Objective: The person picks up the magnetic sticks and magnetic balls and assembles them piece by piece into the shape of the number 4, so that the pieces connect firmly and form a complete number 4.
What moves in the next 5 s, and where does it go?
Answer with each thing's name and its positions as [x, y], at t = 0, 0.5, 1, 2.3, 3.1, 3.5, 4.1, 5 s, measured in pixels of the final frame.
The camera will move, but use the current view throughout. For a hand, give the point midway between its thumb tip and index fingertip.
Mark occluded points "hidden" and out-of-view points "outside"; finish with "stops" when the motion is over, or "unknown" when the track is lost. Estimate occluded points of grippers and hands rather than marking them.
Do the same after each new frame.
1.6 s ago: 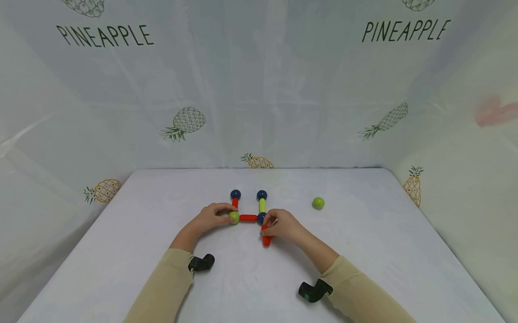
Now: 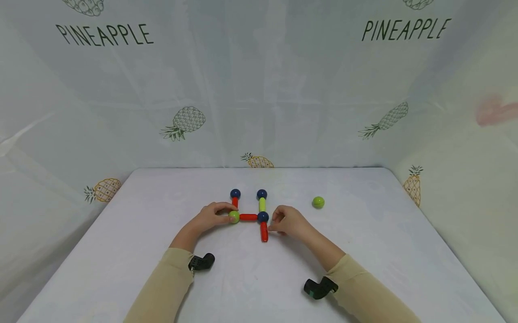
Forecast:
green magnetic ball: [318, 202] [318, 202] hidden [318, 202] [318, 201] [313, 206] [305, 214] [291, 224]
right hand: [272, 228] [293, 215] [308, 206] [317, 202] [318, 204] [312, 208] [303, 217] [289, 227]

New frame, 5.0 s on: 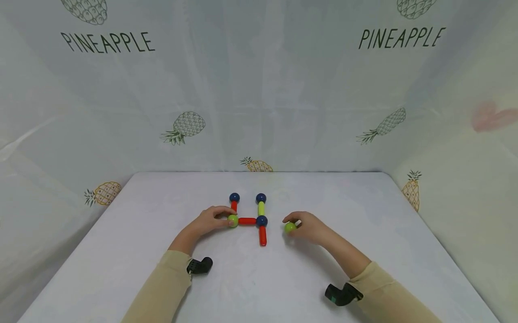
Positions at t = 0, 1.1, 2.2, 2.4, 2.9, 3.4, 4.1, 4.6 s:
green magnetic ball: [290, 229] [274, 242] [267, 249] [267, 249] [267, 249] [265, 249] stops
right hand: [288, 232] [271, 248] [267, 253] [266, 254] [265, 253] [261, 251] stops

